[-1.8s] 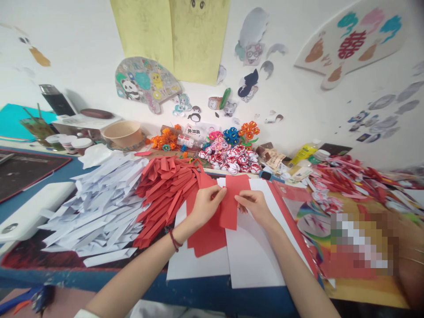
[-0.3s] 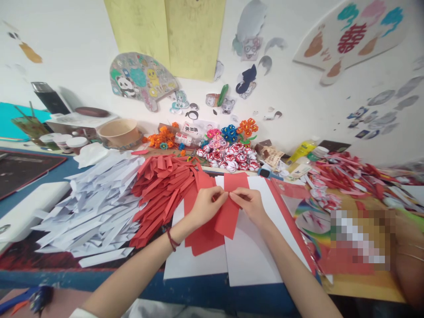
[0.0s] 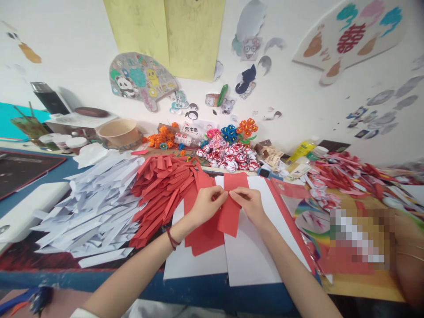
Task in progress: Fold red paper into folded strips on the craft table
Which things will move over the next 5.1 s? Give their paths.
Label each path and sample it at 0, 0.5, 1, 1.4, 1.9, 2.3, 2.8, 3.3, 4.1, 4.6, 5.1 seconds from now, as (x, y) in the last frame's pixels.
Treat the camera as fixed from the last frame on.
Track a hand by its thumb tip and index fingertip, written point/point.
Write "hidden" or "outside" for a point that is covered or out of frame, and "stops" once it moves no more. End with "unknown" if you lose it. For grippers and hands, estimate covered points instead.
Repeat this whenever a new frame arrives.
red paper piece: (230, 216) (236, 205) (242, 200) (252, 192) (230, 213) (228, 217) (251, 195) (245, 194) (232, 214) (239, 223) (235, 216)
left hand: (227, 193)/(224, 202) (230, 196)/(226, 205) (233, 198)/(228, 209) (228, 196)/(227, 206) (227, 198)/(228, 204) (227, 200)/(226, 207) (223, 201)/(224, 207) (230, 195)/(229, 202) (224, 196)/(226, 201) (229, 199)/(226, 210) (225, 195)/(222, 208)
right hand: (231, 193)/(230, 197) (242, 185)/(240, 188) (250, 181)/(249, 182) (261, 178)/(260, 179) (231, 194)/(229, 193) (229, 196)/(232, 197) (259, 180)/(262, 182) (257, 180)/(262, 185) (232, 195)/(231, 200) (231, 201)/(234, 207) (233, 203)/(238, 209)

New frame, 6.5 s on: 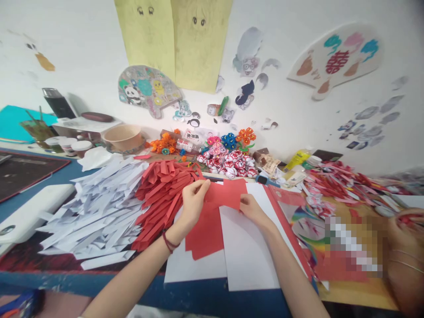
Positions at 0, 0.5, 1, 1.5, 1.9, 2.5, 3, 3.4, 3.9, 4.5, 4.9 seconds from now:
red paper piece: (224, 195) (233, 193) (234, 195) (237, 207) (233, 209) (226, 218) (225, 223) (225, 223) (228, 223) (229, 222) (227, 226)
left hand: (210, 183)/(210, 193) (221, 192)/(222, 192) (224, 197)/(225, 197) (228, 202)/(227, 196) (232, 208)/(229, 199) (225, 201)/(217, 206) (226, 201)/(226, 202) (225, 202)/(226, 204) (228, 201)/(227, 205) (227, 199)/(228, 202) (227, 203)/(228, 206)
right hand: (232, 205)/(234, 209) (238, 201)/(230, 184) (244, 197)/(234, 196) (234, 198)/(231, 197) (230, 201)/(228, 202) (231, 202)/(226, 203) (229, 203)/(227, 208) (229, 203)/(227, 209) (232, 200)/(230, 207) (233, 200)/(230, 204) (230, 204)/(229, 209)

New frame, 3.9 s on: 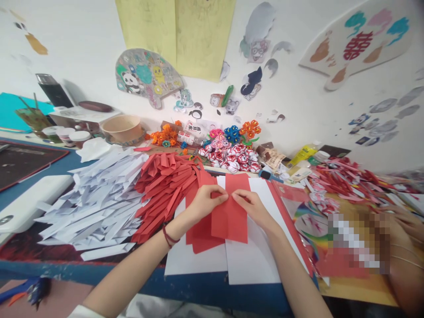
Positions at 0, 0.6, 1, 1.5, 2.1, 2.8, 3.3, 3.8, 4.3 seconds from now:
red paper piece: (229, 218) (230, 217) (228, 221) (230, 223) (229, 219) (231, 214) (228, 202) (228, 196) (230, 188)
left hand: (229, 196)/(229, 199) (228, 194)/(229, 197) (228, 198)/(229, 200) (231, 198)/(233, 202) (231, 196)/(233, 199) (226, 193)/(226, 195) (222, 188)/(218, 190) (220, 184)/(215, 190) (221, 187)/(206, 192)
right hand: (234, 195)/(231, 202) (235, 195)/(232, 199) (232, 198)/(230, 204) (233, 199)/(234, 205) (236, 197)/(233, 202) (236, 194)/(233, 196) (237, 194)/(232, 191) (239, 190)/(235, 189) (236, 193)/(234, 193)

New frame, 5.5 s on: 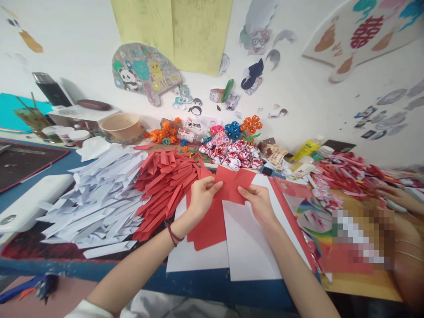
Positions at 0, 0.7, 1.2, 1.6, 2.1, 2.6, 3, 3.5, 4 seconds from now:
red paper piece: (233, 185) (232, 182) (225, 184) (215, 191) (212, 184) hidden hidden hidden hidden
red paper piece: (239, 178) (239, 178) (239, 178) (238, 181) (238, 179) (239, 179) (230, 194) (229, 194) (229, 197)
left hand: (223, 183)/(206, 189) (220, 178)/(210, 189) (224, 187)/(216, 191) (209, 182)/(207, 170) (228, 209)/(229, 200) (228, 197)/(226, 178) (234, 194)/(230, 184) (231, 191)/(227, 194) (231, 189)/(227, 195)
right hand: (239, 188)/(237, 185) (241, 185)/(239, 190) (242, 186)/(236, 195) (239, 191)/(242, 179) (242, 185)/(239, 185) (253, 179)/(249, 180) (237, 192)/(234, 192) (237, 189)/(240, 191) (236, 192)/(240, 197)

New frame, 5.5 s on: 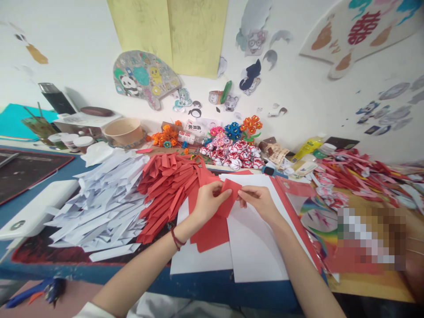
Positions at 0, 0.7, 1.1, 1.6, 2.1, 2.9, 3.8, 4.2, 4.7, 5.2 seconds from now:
red paper piece: (228, 198) (228, 198) (227, 198) (227, 198) (229, 201) (231, 208) (233, 207) (235, 205) (237, 200) (241, 195)
left hand: (231, 190)/(226, 195) (231, 191)/(226, 196) (231, 191)/(226, 195) (231, 191)/(225, 196) (232, 193)/(226, 196) (228, 186)/(226, 195) (232, 190)/(225, 201) (233, 192)/(228, 202) (234, 194)/(229, 203) (235, 194)/(232, 203)
right hand: (240, 192)/(239, 200) (240, 192)/(238, 199) (239, 192)/(237, 199) (239, 193)/(238, 199) (239, 193)/(239, 199) (239, 196)/(241, 202) (241, 195)/(244, 201) (243, 192)/(246, 198) (246, 189)/(248, 194) (250, 185)/(252, 189)

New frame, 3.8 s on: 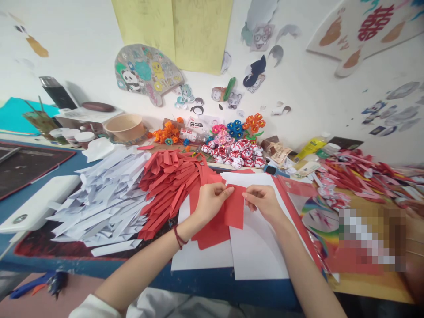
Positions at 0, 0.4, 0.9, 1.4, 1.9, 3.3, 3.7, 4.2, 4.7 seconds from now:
red paper piece: (235, 206) (237, 203) (239, 199) (243, 194) (245, 191) (236, 198) (235, 212) (244, 203) (243, 196)
left hand: (234, 189)/(227, 199) (235, 191)/(230, 201) (237, 192)/(231, 202) (237, 193)/(234, 201) (237, 192)/(234, 201) (229, 189)/(231, 196) (233, 199)/(233, 205) (230, 201)/(230, 206) (230, 188)/(231, 194)
right hand: (243, 193)/(246, 200) (246, 191)/(248, 197) (248, 188)/(250, 193) (253, 184)/(254, 188) (257, 182)/(257, 186) (245, 188)/(246, 195) (238, 193)/(240, 198) (248, 188)/(250, 194) (252, 183)/(254, 189)

